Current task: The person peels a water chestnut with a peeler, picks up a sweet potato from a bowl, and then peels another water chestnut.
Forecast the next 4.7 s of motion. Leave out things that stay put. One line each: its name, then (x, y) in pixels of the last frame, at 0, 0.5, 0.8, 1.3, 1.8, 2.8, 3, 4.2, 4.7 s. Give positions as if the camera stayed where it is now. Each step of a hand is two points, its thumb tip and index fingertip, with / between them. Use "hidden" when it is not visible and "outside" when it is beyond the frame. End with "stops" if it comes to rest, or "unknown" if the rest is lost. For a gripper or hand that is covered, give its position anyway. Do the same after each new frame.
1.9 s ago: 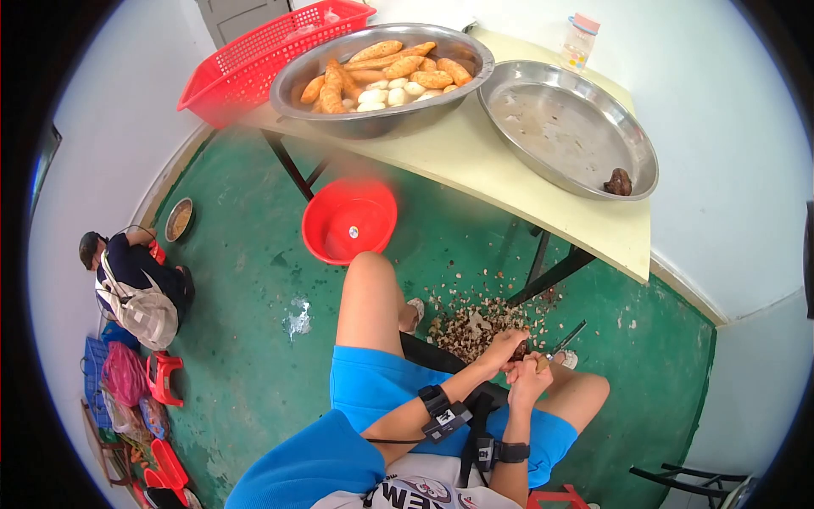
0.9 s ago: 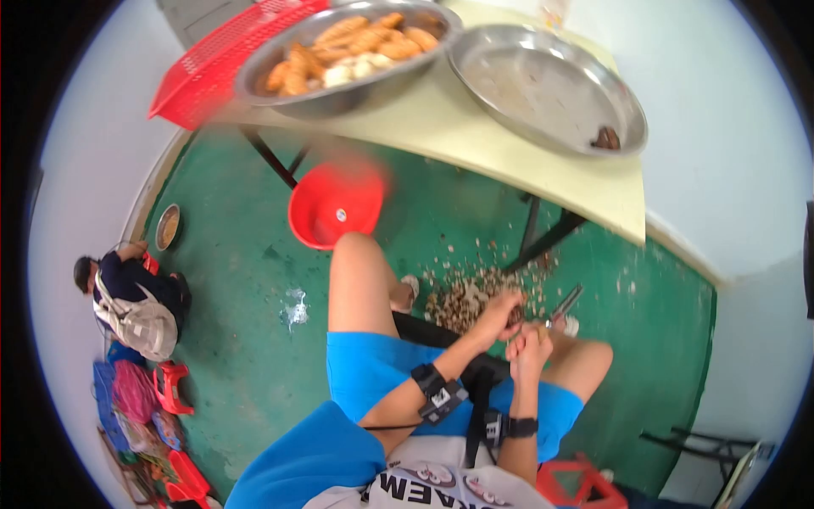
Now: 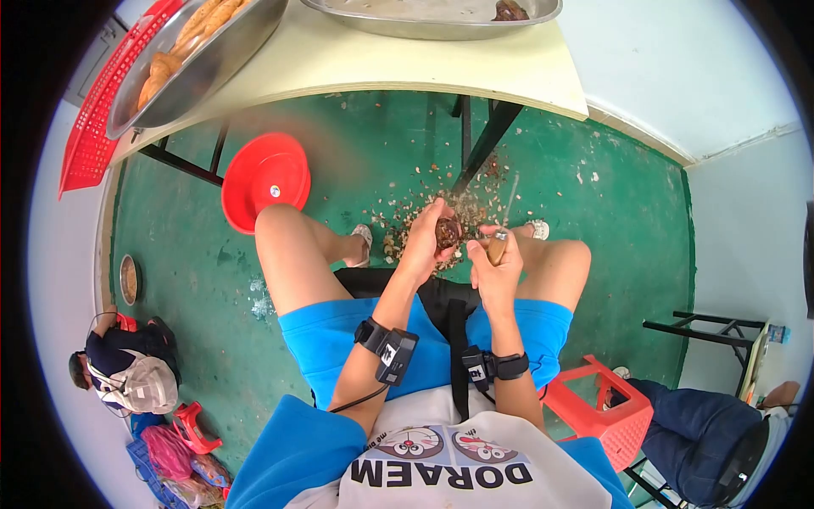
brown water chestnut: (446, 232) (451, 239) (456, 242) (452, 241) (445, 238) (438, 222) (440, 224) (428, 228) (433, 225)
metal peeler with wooden handle: (505, 223) (466, 230) (472, 226) (525, 227) (526, 222) (508, 222) (509, 221) (449, 231) (450, 228)
left hand: (435, 198)/(451, 216) (440, 201)/(455, 235) (445, 203)/(463, 237) (446, 203)/(466, 226) (438, 200)/(467, 213) (426, 195)/(452, 218) (430, 196)/(457, 221) (414, 196)/(441, 219) (420, 199)/(428, 210)
right hand: (475, 238)/(482, 239) (458, 248)/(467, 241) (463, 250)/(469, 245) (494, 235)/(492, 243) (490, 235)/(489, 239) (490, 245)/(497, 237) (495, 240)/(501, 238) (452, 252)/(464, 245) (453, 249)/(461, 249)

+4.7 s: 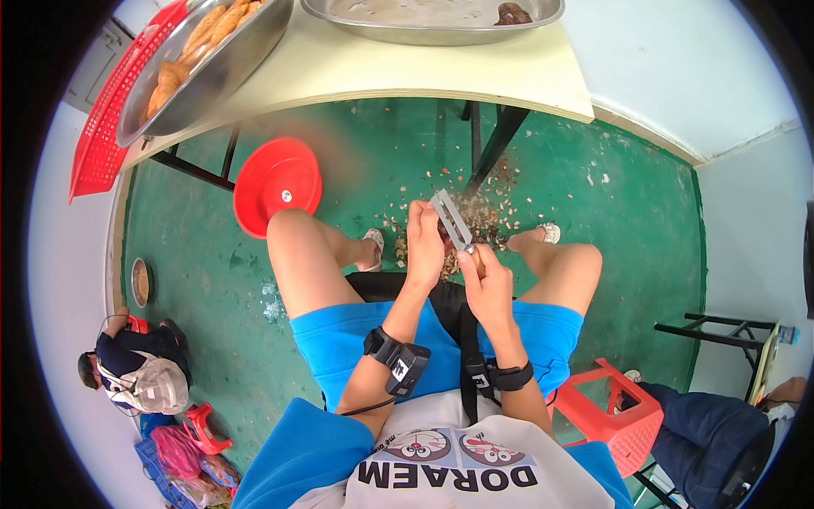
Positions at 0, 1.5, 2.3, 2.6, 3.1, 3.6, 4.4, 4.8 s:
metal peeler with wooden handle: (459, 233) (472, 233) (461, 233) (462, 231) (469, 227) (523, 223) (464, 236) (461, 236)
left hand: (429, 204)/(437, 215) (430, 202)/(450, 208) (423, 204)/(439, 206) (426, 204)/(435, 209) (436, 211)/(441, 215) (433, 204)/(452, 207) (436, 203)/(458, 207) (425, 203)/(446, 210)
right hand: (462, 253)/(471, 254) (475, 253)/(482, 254) (463, 257)/(475, 255) (465, 255)/(473, 261) (472, 249)/(476, 268) (501, 249)/(509, 253) (467, 261)/(476, 253) (464, 260)/(479, 247)

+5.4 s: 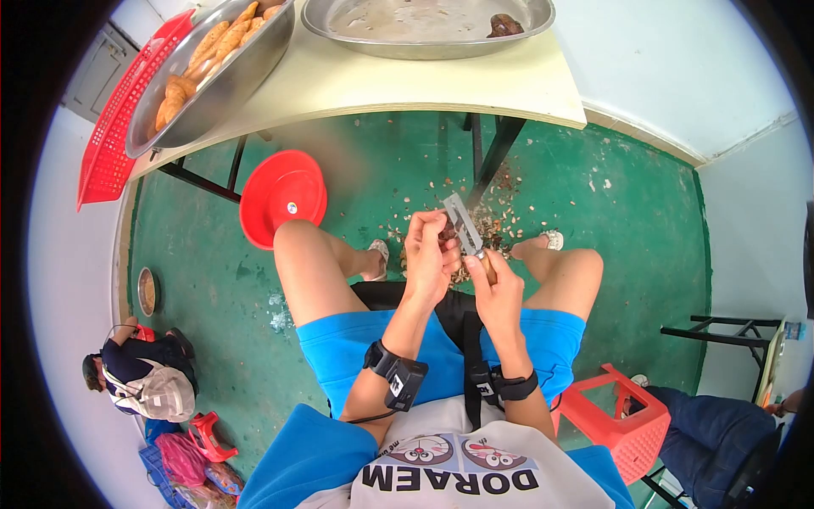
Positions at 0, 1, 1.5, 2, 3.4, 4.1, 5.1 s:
brown water chestnut: (446, 229) (446, 228) (437, 233) (442, 231) (432, 238) (441, 234) (439, 232)
left hand: (439, 216)/(440, 216) (431, 210)/(455, 216) (427, 212)/(441, 230) (435, 212)/(433, 229) (425, 215)/(424, 225) (434, 216)/(428, 225) (430, 218)/(444, 218)

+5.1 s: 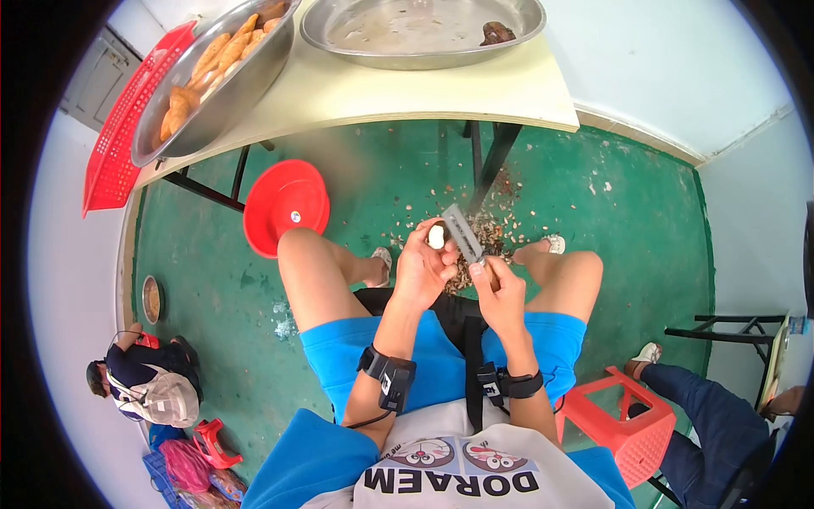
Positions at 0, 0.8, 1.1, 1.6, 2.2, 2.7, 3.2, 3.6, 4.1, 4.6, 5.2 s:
metal peeler with wooden handle: (469, 244) (453, 250) (457, 245) (489, 234) (448, 255) (448, 256) (444, 255) (492, 234) (455, 251) stops
left hand: (427, 223)/(441, 223) (416, 215)/(427, 231) (425, 217)/(430, 231) (424, 219)/(451, 241) (411, 222)/(439, 221) (410, 225)/(431, 235) (411, 227)/(421, 239) (426, 229)/(442, 237) (415, 224)/(437, 225) (416, 221)/(444, 214) (415, 226)/(437, 226)
right hand: (475, 266)/(481, 269) (459, 271)/(467, 267) (464, 268)/(470, 272) (492, 254)/(491, 265) (456, 274)/(468, 269) (456, 277)/(466, 273) (453, 280)/(462, 273) (492, 255)/(495, 265) (461, 273)/(470, 269) (458, 274)/(470, 265) (458, 274)/(471, 262)

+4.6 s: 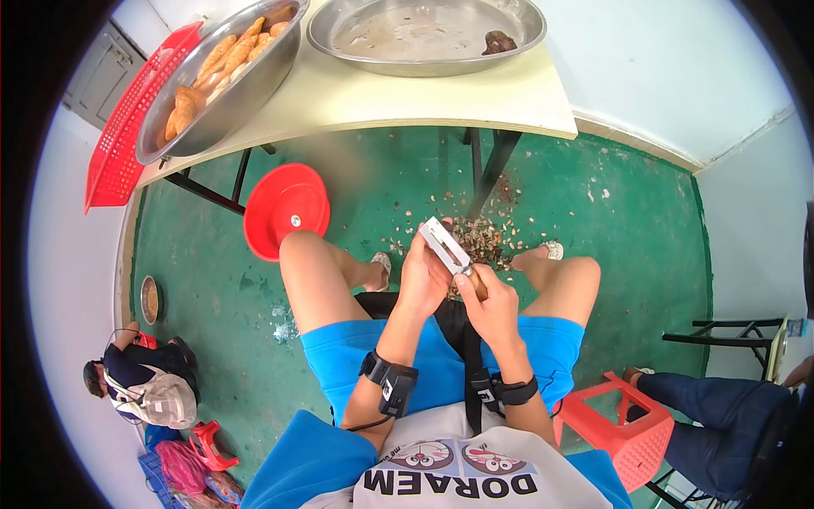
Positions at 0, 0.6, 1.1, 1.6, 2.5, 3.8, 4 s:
metal peeler with wooden handle: (453, 256) (453, 255) (454, 255) (445, 259) (453, 253) (480, 245) (457, 256)
left hand: (418, 226)/(445, 219) (417, 230)/(438, 230) (417, 229)/(425, 231) (407, 235)/(418, 227) (428, 243)/(424, 234) (415, 228)/(441, 224) (425, 228)/(442, 219)
right hand: (459, 277)/(470, 269) (459, 278)/(472, 266) (458, 279)/(470, 269) (452, 284)/(461, 279) (457, 277)/(462, 287) (485, 267)/(488, 274) (464, 279)/(475, 272)

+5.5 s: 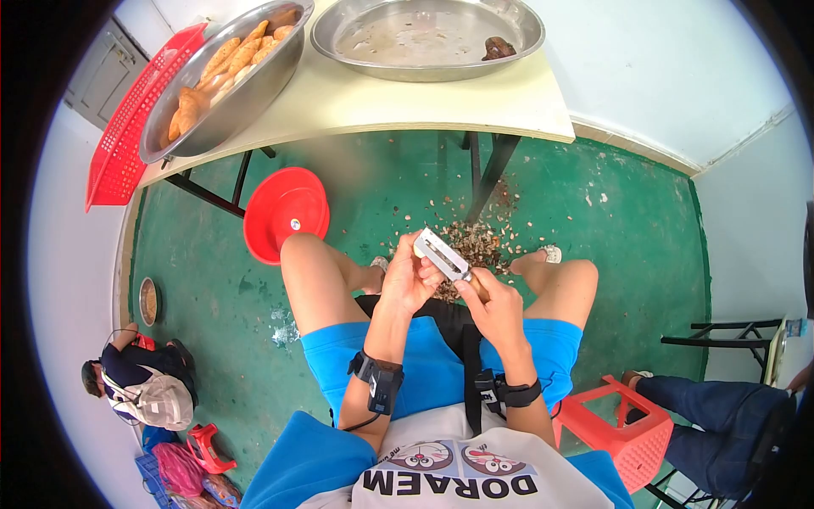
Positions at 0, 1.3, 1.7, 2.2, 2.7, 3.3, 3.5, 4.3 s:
brown water chestnut: (421, 252) (429, 249) (427, 253) (441, 251) (425, 251) stops
metal peeler with wooden handle: (452, 263) (460, 261) (455, 261) (500, 244) (458, 262) (453, 264) stops
left hand: (417, 229)/(421, 246) (422, 230)/(433, 236) (418, 233)/(423, 238) (433, 235)/(446, 238) (420, 232)/(430, 238) (416, 226)/(424, 238) (413, 228)/(417, 240) (416, 232)/(414, 238)
right hand: (459, 283)/(470, 275) (467, 281)/(478, 277) (462, 284)/(473, 275) (503, 263)/(506, 273) (466, 283)/(476, 277) (459, 286)/(472, 277) stops

